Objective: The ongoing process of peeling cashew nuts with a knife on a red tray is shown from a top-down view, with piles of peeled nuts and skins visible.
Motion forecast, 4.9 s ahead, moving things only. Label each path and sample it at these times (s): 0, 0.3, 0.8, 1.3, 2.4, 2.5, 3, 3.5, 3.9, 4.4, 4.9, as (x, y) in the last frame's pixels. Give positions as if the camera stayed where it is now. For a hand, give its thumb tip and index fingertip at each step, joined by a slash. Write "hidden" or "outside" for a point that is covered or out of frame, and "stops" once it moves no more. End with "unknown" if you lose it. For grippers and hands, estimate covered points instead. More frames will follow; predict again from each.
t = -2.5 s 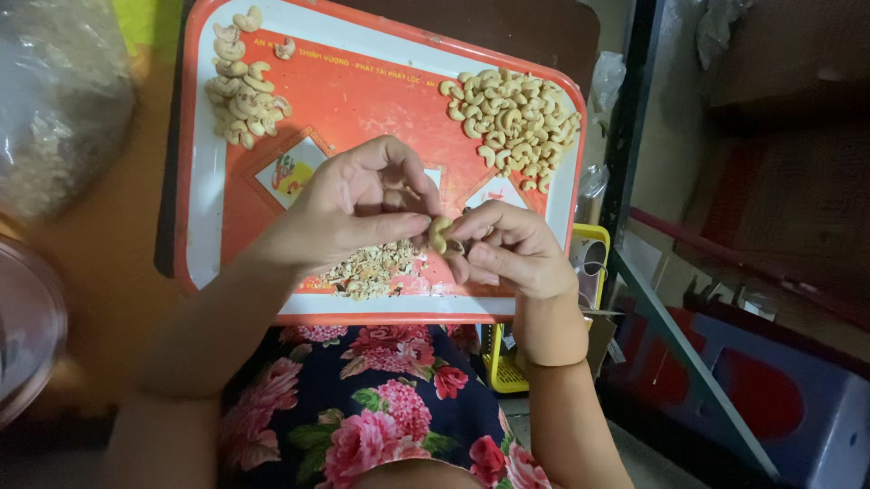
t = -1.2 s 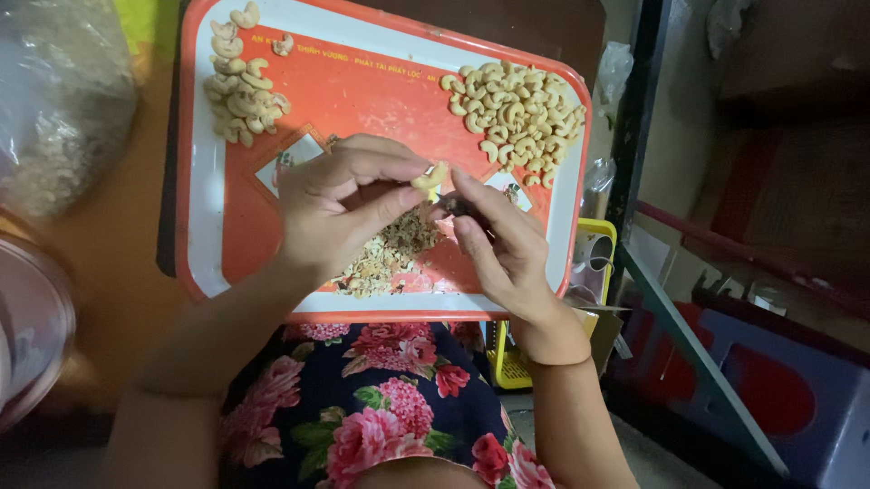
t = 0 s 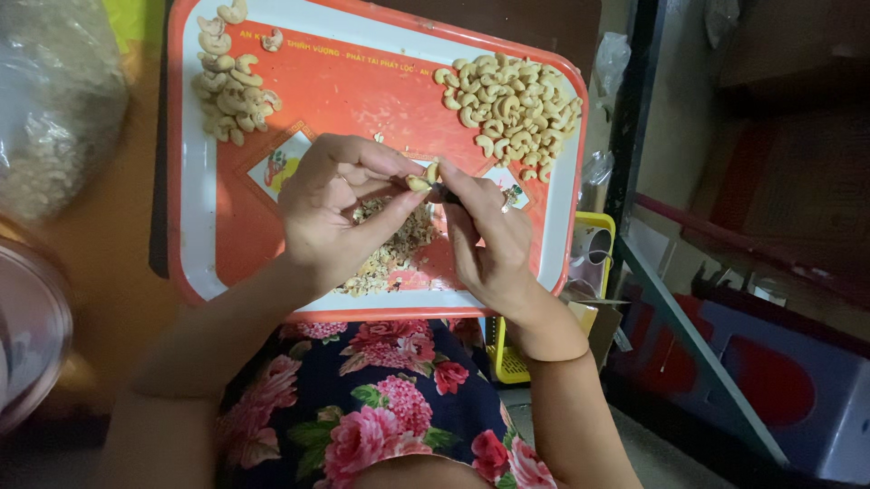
small peeling knife: (446, 194) (456, 189) (474, 199) (493, 195) (449, 217) (450, 216) (453, 213) (470, 208) (453, 215) (469, 212) (437, 202)
pale cashew nut: (421, 181) (428, 181) (424, 181) (453, 201) (427, 206) (428, 207) (431, 204) (425, 205) (430, 202) (433, 210) hidden
left hand: (415, 195)/(389, 167) (425, 191)/(412, 171) (419, 196)/(403, 167) (440, 211)/(443, 206) (420, 203)/(414, 182) (422, 206)/(414, 188) (422, 200)/(412, 183) (419, 197)/(411, 178) (419, 200)/(413, 180) (415, 221)/(429, 195) (329, 232)/(328, 212)
right hand: (453, 199)/(443, 165) (464, 192)/(453, 157) (458, 209)/(459, 157) (459, 199)/(461, 190) (458, 221)/(442, 194) (459, 221)/(442, 193) (459, 216)/(438, 189) (479, 211)/(458, 182) (463, 223)/(443, 184) (421, 223)/(427, 200) (399, 218)/(390, 213)

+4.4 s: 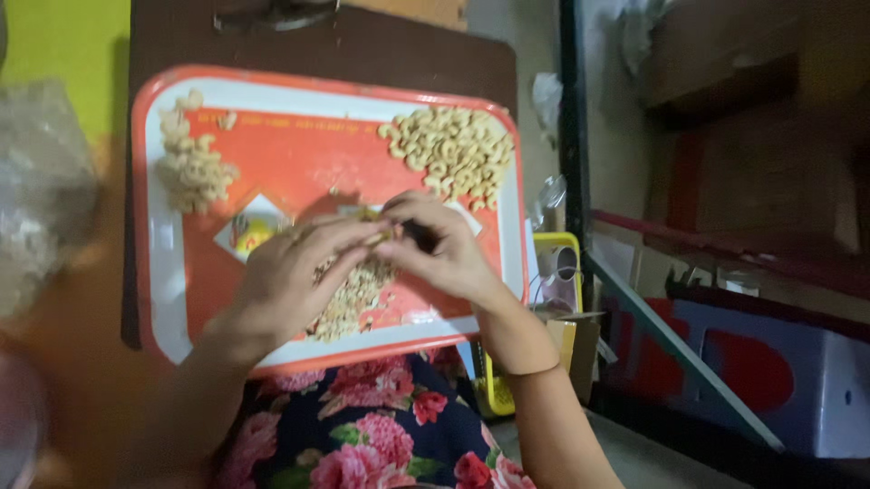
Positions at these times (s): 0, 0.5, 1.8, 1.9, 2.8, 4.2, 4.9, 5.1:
small peeling knife: (416, 234) (387, 229) (508, 205) (502, 198) (444, 242) (414, 249) (402, 264) (403, 264)
cashew nut with skin patches: (226, 120) (226, 120) (226, 120) (226, 120) hidden (384, 247) (378, 237) (379, 237)
left hand: (366, 248)/(374, 223) (293, 271)/(289, 252) (207, 287)/(213, 251) (209, 288)/(218, 254) (252, 105)/(268, 128) (355, 248)/(351, 236) (352, 231)/(364, 225) (357, 231)/(366, 229)
right hand: (373, 250)/(376, 228) (353, 248)/(344, 245) (488, 200)/(478, 192) (486, 193)/(480, 189) (424, 246)/(413, 224) (371, 258)/(378, 236) (357, 247)/(356, 230) (360, 245)/(358, 227)

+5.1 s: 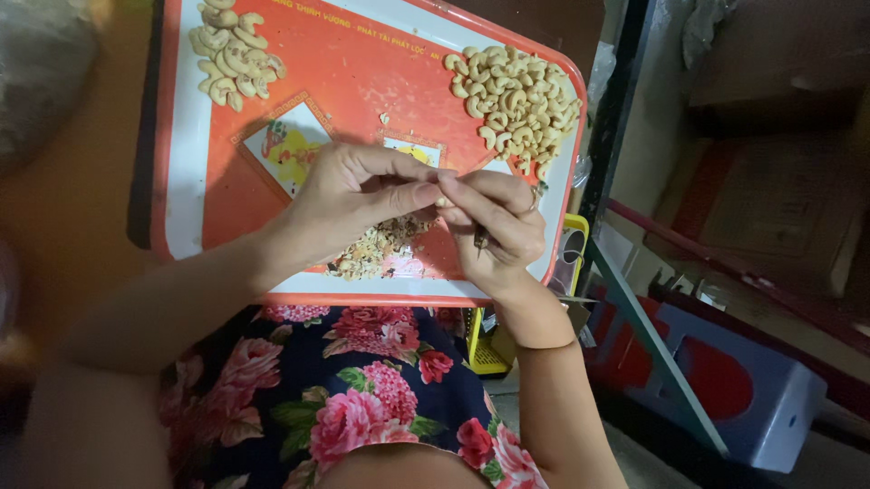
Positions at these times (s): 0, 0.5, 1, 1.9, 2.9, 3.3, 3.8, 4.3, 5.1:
small peeling knife: (481, 234) (474, 195) (440, 221) (444, 218) (441, 220) (443, 219) (444, 215) (444, 213) (460, 216)
cashew nut with skin patches: (442, 197) (420, 148) (421, 196) (422, 199) (422, 198) stops
left hand: (438, 187)/(445, 187) (418, 170)/(419, 112) (425, 221)/(422, 177) (427, 223)/(428, 177) (432, 222)/(430, 175) (433, 214)/(431, 172) (431, 216)/(415, 179) (429, 214)/(415, 180) (431, 214)/(426, 169)
right hand: (438, 203)/(440, 183) (478, 204)/(488, 146) (448, 233)/(447, 195) (459, 222)/(447, 196) (452, 227)/(443, 199) (460, 220)/(446, 197) (459, 223)/(447, 195) (452, 222)/(446, 193) (468, 228)/(460, 191)

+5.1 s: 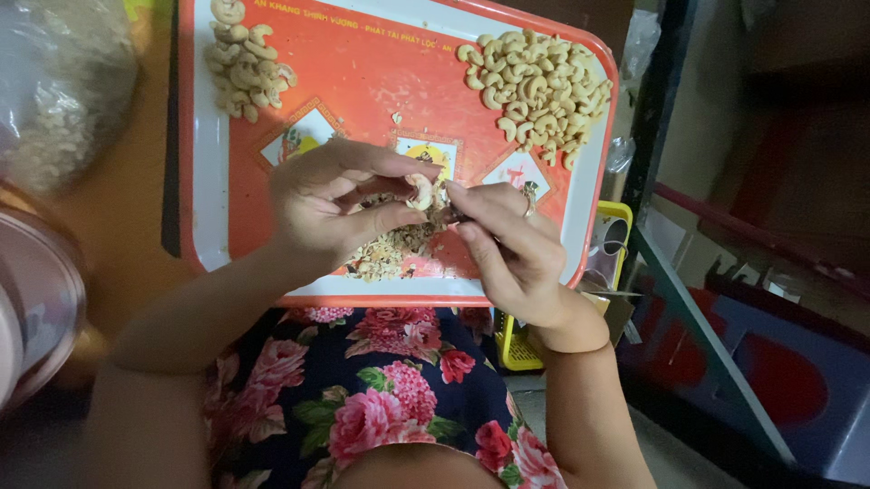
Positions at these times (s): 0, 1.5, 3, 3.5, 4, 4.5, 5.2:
small peeling knife: (455, 216) (450, 213) (457, 216) (444, 214) (455, 216) (457, 198) (469, 181)
cashew nut with skin patches: (421, 192) (421, 190) (427, 188) (426, 189) (434, 214) (422, 176) (425, 151)
left hand: (425, 216)/(416, 170) (420, 218)/(409, 172) (417, 210)/(424, 160) (424, 210)/(434, 164) (425, 201)/(430, 179) (408, 167)/(426, 148) (413, 163)/(419, 136)
right hand: (465, 229)/(454, 190) (459, 227)/(452, 185) (467, 233)/(460, 189) (453, 226)/(443, 193) (458, 218)/(443, 192) (462, 205)/(445, 168) (432, 188)/(437, 142)

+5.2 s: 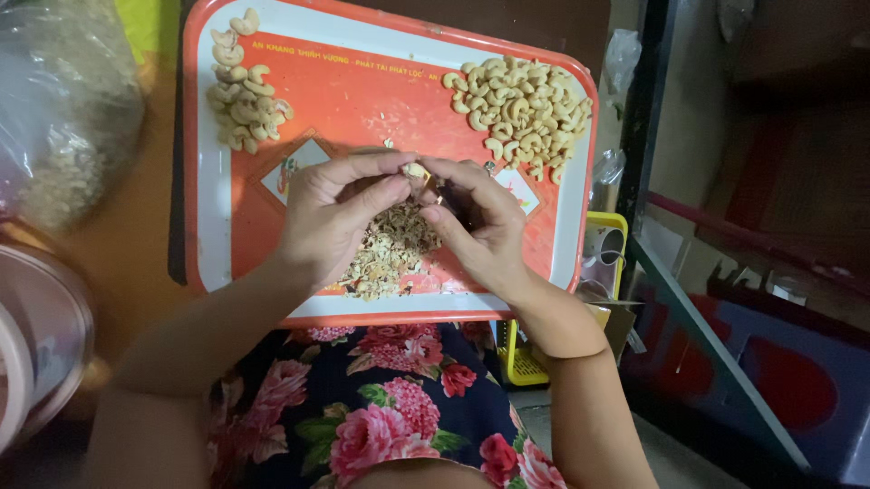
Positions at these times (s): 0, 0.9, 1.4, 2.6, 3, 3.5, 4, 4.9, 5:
small peeling knife: (455, 198) (454, 219) (453, 217) hidden (434, 214) stops
cashew nut with skin patches: (415, 173) (416, 193) (412, 199) (415, 212) (408, 199) stops
left hand: (404, 184)/(409, 159) (407, 212)/(410, 190) (395, 207)/(409, 184) (398, 214)/(419, 191) (391, 200)/(415, 167) (394, 204)/(411, 183) (391, 200)/(406, 183) (398, 203)/(410, 183) (401, 206)/(411, 187)
right hand: (421, 207)/(424, 164) (472, 232)/(452, 185) (458, 227)/(444, 187) (453, 222)/(427, 201) (450, 216)/(432, 196) (440, 224)/(430, 195) (448, 213)/(422, 197) (436, 226)/(428, 197) (440, 226)/(427, 196)

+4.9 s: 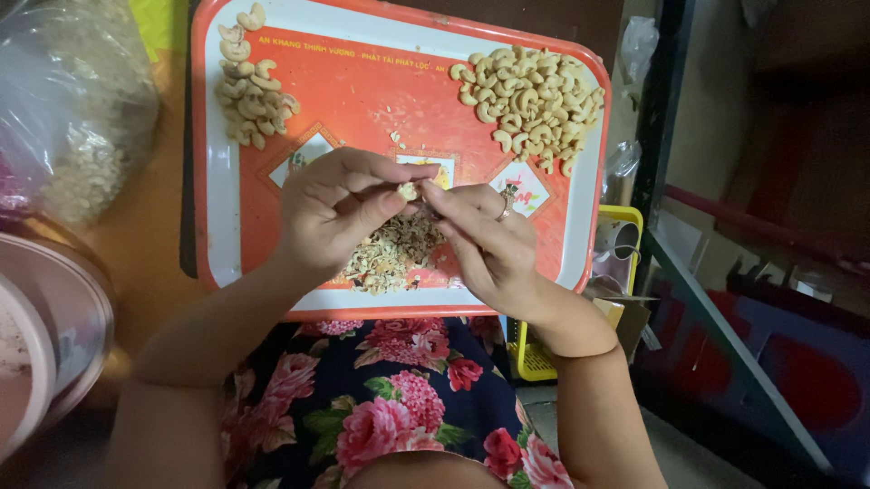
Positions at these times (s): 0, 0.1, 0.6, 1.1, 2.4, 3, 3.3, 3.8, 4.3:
small peeling knife: (430, 209) (430, 210) (429, 206) (429, 202) (440, 200) (446, 198) (446, 196) (446, 193) (448, 200)
left hand: (398, 196)/(410, 176) (400, 199)/(410, 180) (399, 204)/(405, 183) (402, 192)/(403, 174) (398, 204)/(389, 182) (404, 206)/(394, 185) (399, 204)/(394, 184) (400, 194)/(408, 169) (402, 187)/(401, 170)
right hand: (438, 220)/(428, 190) (441, 219)/(427, 189) (437, 213)/(420, 193) (440, 204)/(424, 184) (449, 208)/(434, 173) (448, 202)/(432, 170) (449, 201)/(433, 171) (452, 193)/(435, 172) (451, 204)/(427, 175)

